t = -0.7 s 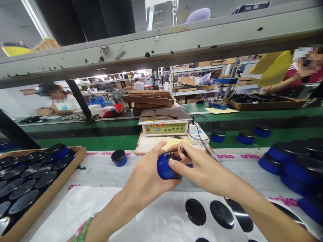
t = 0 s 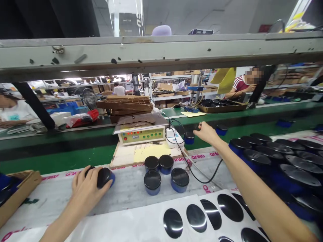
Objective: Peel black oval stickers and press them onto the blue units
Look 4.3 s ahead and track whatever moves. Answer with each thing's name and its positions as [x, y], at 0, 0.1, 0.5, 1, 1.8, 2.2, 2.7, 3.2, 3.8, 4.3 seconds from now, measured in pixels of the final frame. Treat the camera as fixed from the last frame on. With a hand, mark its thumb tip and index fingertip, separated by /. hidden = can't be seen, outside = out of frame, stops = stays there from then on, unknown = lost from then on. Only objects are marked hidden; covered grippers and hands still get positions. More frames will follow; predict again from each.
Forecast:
blue round unit with black top: [189, 138] [189, 136] [165, 142] [142, 158] [141, 152] [139, 145] [135, 145] [134, 170] stops
blue round unit with black top: [221, 130] [221, 130] [221, 130] [221, 130] [221, 130] [221, 130] [221, 130] [221, 130] [157, 169] [149, 158]
black test cable with plug: [200, 126] [195, 132] [183, 132] [159, 154] [163, 151] [165, 156] [161, 154] [202, 124] [171, 139] [162, 150]
left hand: [112, 178]/[108, 169] [114, 172]/[112, 163] [149, 138]/[163, 137] [135, 136]/[148, 143] [161, 162]/[143, 140] [154, 159]/[164, 158] [148, 157]/[153, 150] [136, 178]/[137, 162] [149, 141]/[158, 139] [134, 137]/[151, 139]
right hand: [190, 128]/[193, 126] [190, 132]/[192, 131] [167, 138]/[182, 139] [165, 156]/[157, 156] [169, 153]/[160, 154] [160, 154]/[152, 153] [157, 156]/[152, 155] [193, 126]/[199, 127] [160, 145]/[171, 150] [163, 152]/[162, 155]

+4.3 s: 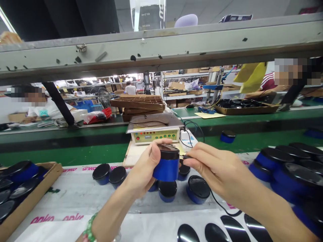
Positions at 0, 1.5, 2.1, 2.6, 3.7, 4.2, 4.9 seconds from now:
blue round unit with black top: [165, 167] [165, 167] [165, 167] [165, 167] [165, 167] [164, 170] [172, 162]
blue round unit with black top: [184, 171] [184, 171] [184, 171] [184, 171] [179, 168] [179, 160] [185, 179]
blue round unit with black top: [168, 190] [168, 190] [168, 190] [168, 190] [175, 197] stops
blue round unit with black top: [167, 163] [163, 147] [158, 175] [156, 210] [151, 213] stops
black test cable with plug: [186, 157] [182, 155] [176, 174] [190, 136] [184, 165] [185, 150] [183, 151]
left hand: [157, 141]/[170, 143] [160, 158]/[173, 159] [158, 186]/[165, 164] [151, 220]/[163, 188] [181, 208]/[176, 181] [168, 170]/[170, 152] [173, 172]/[171, 142]
right hand: [188, 161]/[185, 163] [176, 163]/[172, 160] [174, 178]/[180, 185] [181, 147]/[194, 150] [180, 177]/[183, 169] [181, 166]/[183, 158] [170, 160]/[175, 156]

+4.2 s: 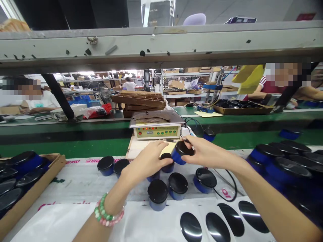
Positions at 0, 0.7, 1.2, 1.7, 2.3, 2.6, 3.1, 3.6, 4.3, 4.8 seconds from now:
blue round unit with black top: [167, 162] [176, 153] [162, 136] [100, 182] [103, 186] [102, 187] [100, 183] stops
blue round unit with black top: [182, 152] [187, 169] [187, 169] [187, 169] [187, 169] [187, 169] [187, 169] [174, 162] [176, 159] [176, 159]
blue round unit with black top: [205, 179] [205, 179] [205, 179] [205, 179] [205, 179] [205, 179] [203, 183] [198, 178] [191, 170] [191, 170]
blue round unit with black top: [153, 175] [153, 175] [153, 175] [153, 175] [153, 175] [153, 175] [158, 167] [165, 163] stops
blue round unit with black top: [158, 194] [158, 194] [158, 194] [158, 194] [155, 195] [160, 189] [157, 194] [163, 185] [161, 183] [161, 183]
blue round unit with black top: [209, 135] [209, 135] [209, 135] [209, 135] [209, 135] [209, 135] [209, 135] [209, 135] [215, 125] [188, 143]
black test cable with plug: [188, 144] [186, 144] [191, 140] hidden hidden hidden [198, 167] [180, 162] [221, 121] [208, 142]
left hand: [171, 162]/[173, 145] [177, 163]/[176, 136] [158, 142]/[156, 118] [98, 195]/[103, 174] [124, 169]/[118, 163] [126, 170]/[124, 162] [158, 172]/[163, 156] [173, 203]/[169, 180] [177, 161]/[178, 151] [169, 134]/[177, 138]
right hand: [184, 158]/[185, 151] [175, 152]/[179, 149] [174, 151]/[175, 139] unknown

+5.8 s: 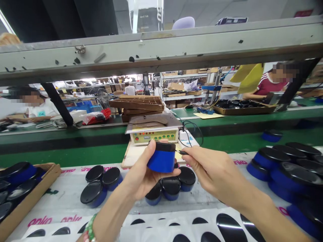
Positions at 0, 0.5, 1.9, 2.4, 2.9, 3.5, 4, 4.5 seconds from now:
blue round unit with black top: [171, 188] [171, 188] [171, 188] [171, 188] [176, 186] [175, 191] [175, 200] [171, 173]
blue round unit with black top: [153, 194] [153, 194] [153, 194] [153, 194] [148, 187] [148, 188] [149, 193] [151, 199]
blue round unit with black top: [163, 157] [166, 158] [158, 154] [210, 211] [203, 209] stops
black test cable with plug: [183, 153] [184, 157] [178, 161] [180, 168] [181, 172] [186, 166] [188, 158] [189, 163]
left hand: [153, 137]/[168, 142] [173, 148]/[169, 143] [165, 163]/[170, 139] [210, 224]/[209, 187] [176, 201]/[174, 176] [176, 201]/[175, 180] [183, 206]/[179, 180] [176, 174]/[174, 165]
right hand: [187, 158]/[185, 163] [195, 161]/[188, 166] [172, 165]/[171, 169] unknown

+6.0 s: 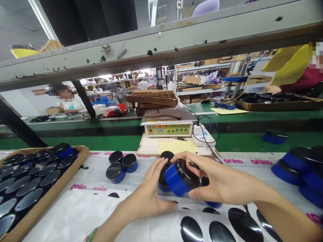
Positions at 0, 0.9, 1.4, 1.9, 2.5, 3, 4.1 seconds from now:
blue round unit with black top: [181, 178] [104, 161] [95, 175] stops
blue round unit with black top: hidden [201, 167] [202, 167] [201, 161] [203, 158] stops
blue round unit with black top: [165, 180] [165, 180] [165, 180] [173, 174] [168, 172] [176, 176] [176, 176]
blue round unit with black top: [213, 202] [213, 202] [213, 202] [213, 202] [194, 180] stops
blue round unit with black top: [275, 137] [275, 137] [275, 137] [275, 137] [260, 131] [220, 111] [200, 139]
black test cable with plug: [194, 165] [197, 151] [201, 161] [200, 154] [261, 155] [238, 107] [205, 150]
left hand: [180, 210]/[167, 157] [113, 162]/[100, 147] [137, 176]/[138, 164] [178, 188]/[182, 167] [189, 192]/[198, 173] [191, 139]/[194, 133] [201, 148]/[186, 137]
right hand: [192, 192]/[179, 171] [187, 160]/[191, 157] [200, 172]/[203, 168] [195, 160]/[198, 158] [241, 128]/[249, 125] [215, 116]/[220, 116] [214, 154]/[213, 166]

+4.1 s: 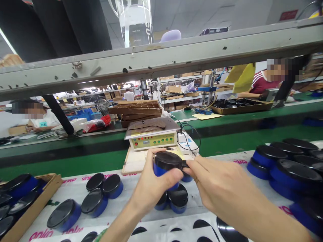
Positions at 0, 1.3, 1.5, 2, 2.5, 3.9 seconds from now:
blue round unit with black top: [187, 175] [187, 175] [187, 175] [187, 175] [184, 169] [193, 168]
blue round unit with black top: [168, 165] [161, 162] [155, 159] [199, 197] stops
black test cable with plug: [185, 164] [180, 163] [187, 159] [193, 151] [182, 165] [171, 169]
left hand: [179, 166]/[166, 152] [169, 175]/[163, 145] [156, 160]/[152, 140] [198, 223]/[183, 185] [191, 218]/[173, 189] [154, 180]/[158, 163]
right hand: [193, 168]/[194, 181] [173, 168]/[173, 170] [196, 160]/[195, 162] [187, 163]/[197, 163] [181, 175]/[181, 169] [170, 179]/[172, 174]

